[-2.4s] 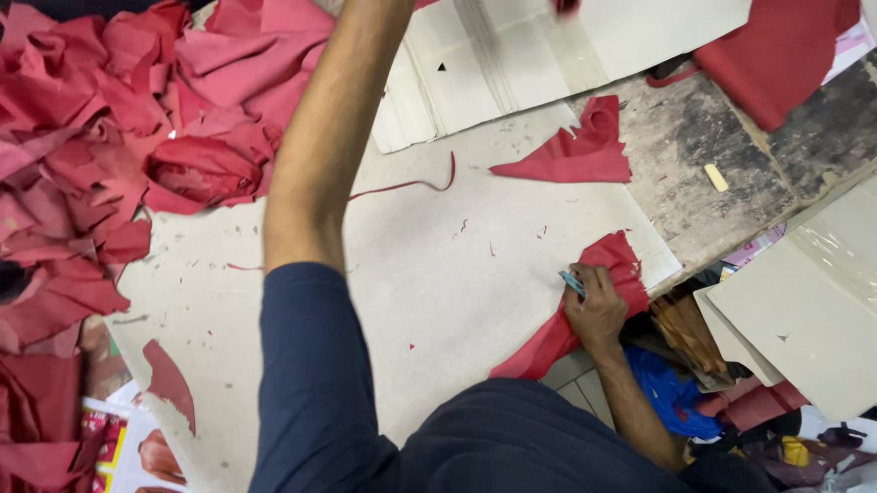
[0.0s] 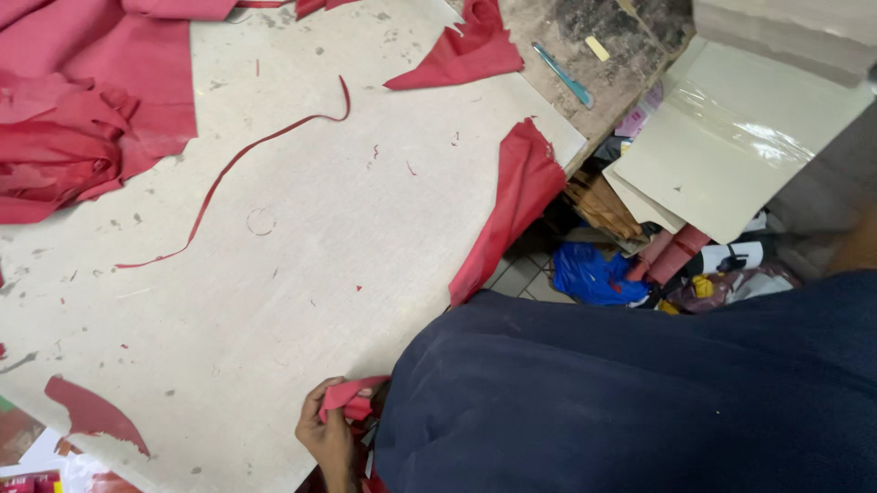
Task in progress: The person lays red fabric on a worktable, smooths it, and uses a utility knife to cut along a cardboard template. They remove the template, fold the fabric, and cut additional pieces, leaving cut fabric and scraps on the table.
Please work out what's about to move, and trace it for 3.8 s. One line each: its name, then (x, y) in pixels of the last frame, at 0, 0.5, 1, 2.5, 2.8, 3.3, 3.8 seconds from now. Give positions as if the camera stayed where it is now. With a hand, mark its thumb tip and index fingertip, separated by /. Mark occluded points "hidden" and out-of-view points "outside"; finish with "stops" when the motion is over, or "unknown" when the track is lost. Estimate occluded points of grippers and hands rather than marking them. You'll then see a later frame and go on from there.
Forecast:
long red fabric piece: (507, 212) (512, 226) (525, 238) (358, 217) (360, 208) (375, 182) (400, 223)
white cardboard template: hidden (818, 92) (755, 95) (696, 160) stops
left hand: (335, 389)/(338, 379) (261, 380)/(245, 380) (301, 475)/(276, 484) outside (203, 400)/(134, 422) (237, 329)/(227, 329) (271, 350)/(254, 348)

